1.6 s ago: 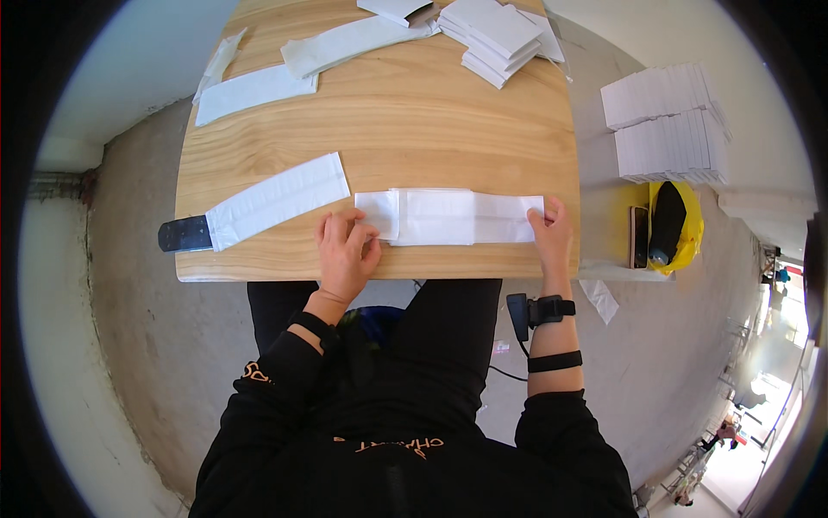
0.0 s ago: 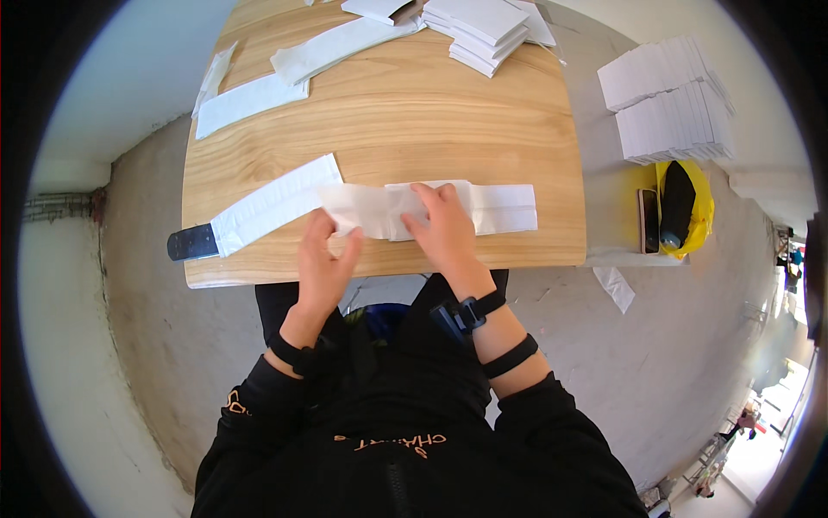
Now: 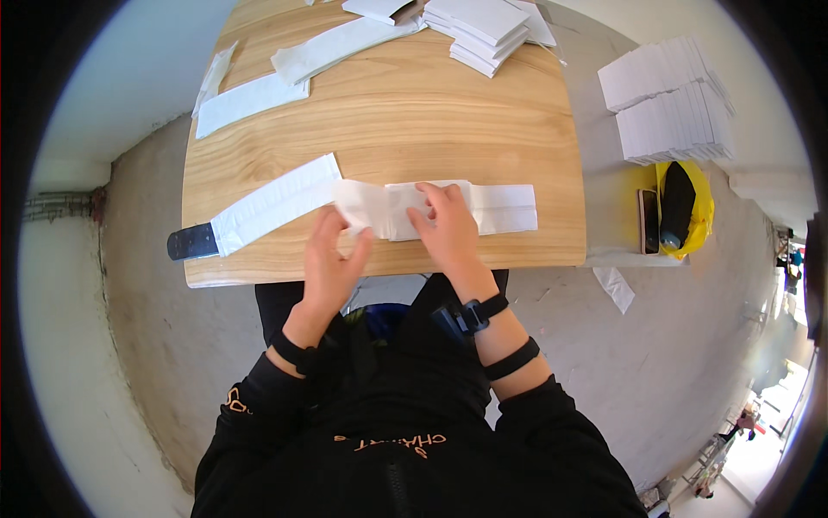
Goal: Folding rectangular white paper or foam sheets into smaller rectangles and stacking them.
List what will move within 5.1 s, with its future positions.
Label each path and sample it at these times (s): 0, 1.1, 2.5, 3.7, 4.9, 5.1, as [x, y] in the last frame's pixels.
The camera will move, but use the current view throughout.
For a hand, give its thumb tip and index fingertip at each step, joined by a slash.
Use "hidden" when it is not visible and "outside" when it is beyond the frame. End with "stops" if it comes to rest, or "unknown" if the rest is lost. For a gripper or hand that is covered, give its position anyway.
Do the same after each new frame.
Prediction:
white rectangular sheet: [420, 210] [445, 210] [453, 208] stops
white rectangular sheet: [276, 205] [276, 205] [265, 209] [317, 221] [321, 218] [313, 217]
left hand: [366, 231]/[359, 218] [425, 256]/[407, 198] [327, 195]/[324, 196] [312, 221]/[314, 219] [299, 230]/[297, 230] [282, 227]/[280, 224]
right hand: [409, 215]/[419, 189] [463, 204]/[481, 180] [396, 239]/[396, 222] [377, 225]/[381, 221] [365, 218]/[385, 204] [367, 208]/[379, 204]

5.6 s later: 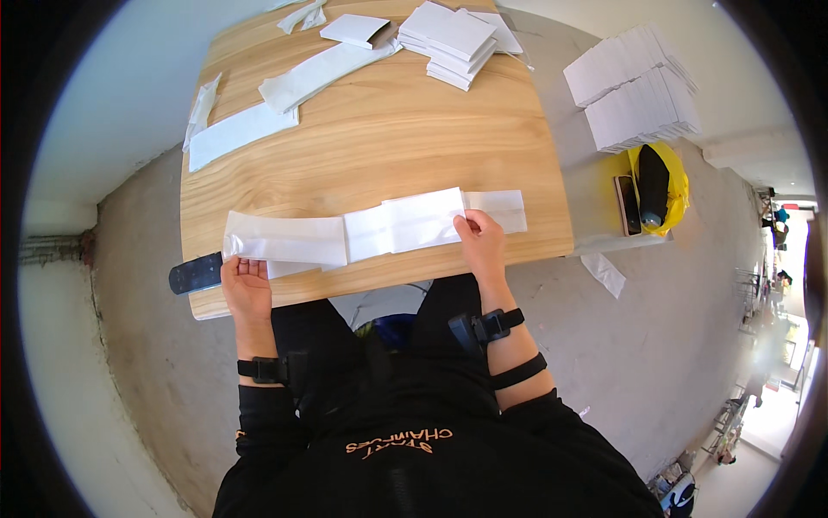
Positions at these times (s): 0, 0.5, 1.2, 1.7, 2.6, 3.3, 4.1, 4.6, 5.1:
white rectangular sheet: [497, 210] [497, 210] [497, 210] [498, 206] [428, 219] [428, 217] [419, 220] stops
white rectangular sheet: [347, 236] [359, 234] [358, 231] [354, 230] [354, 230] [354, 230] [340, 236] [338, 236] [317, 245]
left hand: [232, 255]/[238, 242] [351, 269]/[325, 226] [374, 283]/[352, 229] [373, 266]/[360, 227] [393, 226]/[398, 218] [411, 249]/[398, 210] [299, 234]/[278, 221] [243, 247]/[233, 250] [297, 237]/[288, 232]
right hand: [455, 219]/[460, 217] [464, 224]/[471, 219] [507, 224]/[537, 212] [511, 207]/[515, 205] [463, 223]/[467, 206] [457, 225]/[458, 204] [464, 220]/[468, 199] [475, 213]/[481, 197] [402, 229]/[399, 215]

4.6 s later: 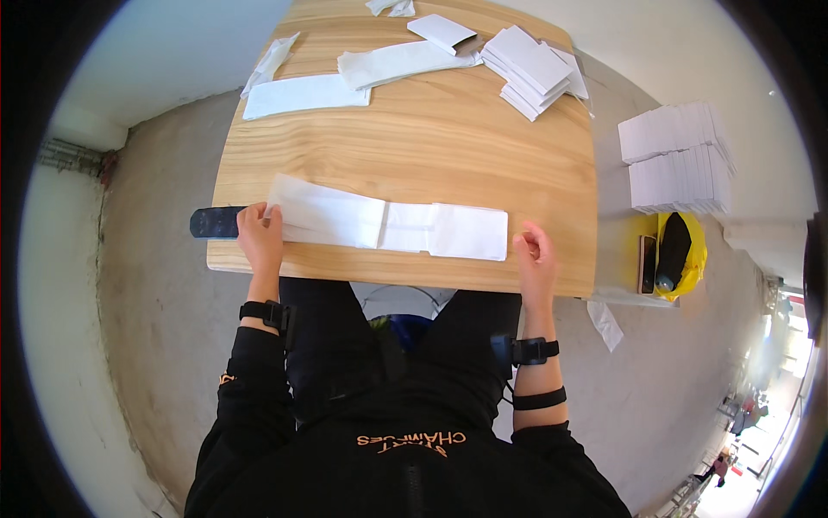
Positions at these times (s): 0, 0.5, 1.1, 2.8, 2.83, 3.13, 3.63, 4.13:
white rectangular sheet: [382, 224] [382, 225] [439, 226] [472, 231] [472, 232] [473, 230] [457, 229] [474, 227]
left hand: [278, 208]/[266, 208] [348, 212]/[341, 204] [408, 251]/[402, 210] [410, 247]/[413, 240] [410, 247]/[413, 240] [410, 246]/[412, 239] [374, 237]/[368, 233] [457, 247]/[450, 238]
right hand: [515, 237]/[524, 224] [454, 234]/[451, 219] [487, 220]/[479, 208] [523, 227]/[533, 213] [509, 228]/[515, 215] [446, 243]/[443, 227] [439, 247]/[442, 217] [477, 221]/[476, 211]

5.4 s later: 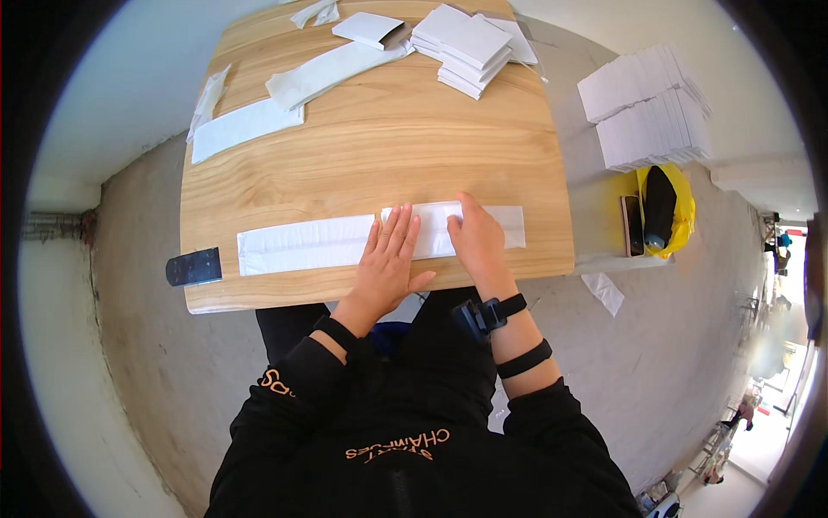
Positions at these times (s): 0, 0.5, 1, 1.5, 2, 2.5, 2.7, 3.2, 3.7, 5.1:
white rectangular sheet: [436, 228] [446, 227] [451, 229] [456, 227] [500, 226] stops
white rectangular sheet: [307, 243] [307, 243] [307, 243] [307, 243] [307, 243] [304, 244] [304, 245] [308, 250] [325, 251] [378, 231]
right hand: [454, 217]/[462, 196] [500, 226]/[522, 211] [513, 230]/[518, 232] [525, 214]/[529, 213] [518, 229]/[531, 217] [394, 269]/[395, 257] [375, 271]/[376, 259] [376, 264]/[380, 260] [389, 260]/[391, 256] [450, 230]/[457, 220]

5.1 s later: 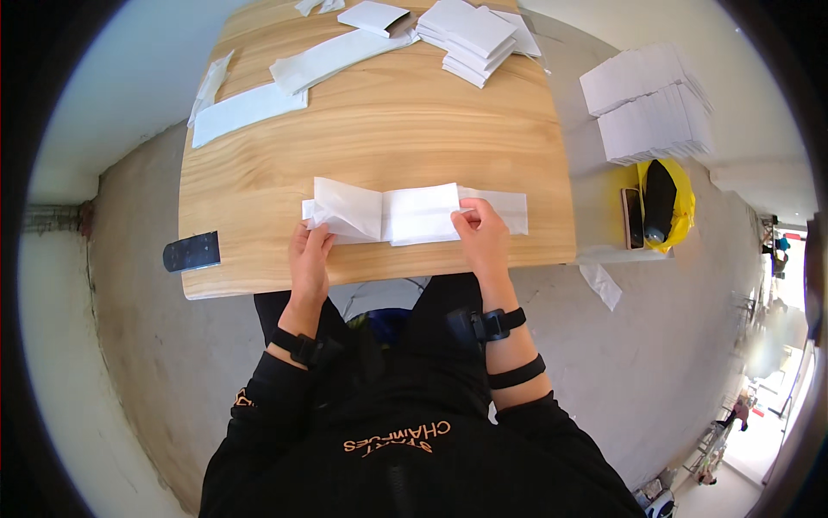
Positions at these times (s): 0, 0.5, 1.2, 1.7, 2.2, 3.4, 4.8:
left hand: [321, 225]/[323, 215] [335, 224]/[336, 215] [349, 224]/[345, 221] [319, 215]/[336, 222] [328, 232]/[331, 226] [330, 225]/[334, 220] [395, 256]/[383, 183]
right hand: [454, 215]/[462, 206] [466, 219]/[480, 203] [369, 229]/[370, 222] [372, 233]/[371, 231] [456, 242]/[466, 235] [461, 217]/[468, 205] [458, 204]/[450, 185]

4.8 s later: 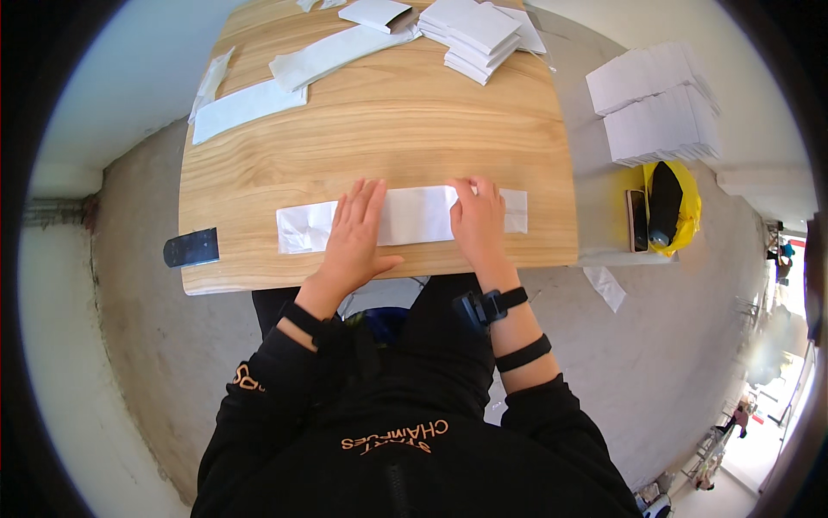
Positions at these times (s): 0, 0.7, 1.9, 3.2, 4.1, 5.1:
white rectangular sheet: [514, 211] [514, 211] [446, 207] [434, 212] stops
white rectangular sheet: [378, 219] [379, 217] [374, 220] [369, 219] [372, 221] [356, 221]
left hand: [394, 255]/[381, 182] [410, 242]/[405, 189] [423, 229]/[416, 192] [413, 248]/[399, 184] [391, 240]/[379, 191] [333, 233]/[306, 209]
right hand: [459, 203]/[451, 184] [480, 195]/[474, 179] [440, 228]/[446, 220] [463, 229]/[479, 195] [459, 227]/[477, 192] [375, 228]/[382, 208]

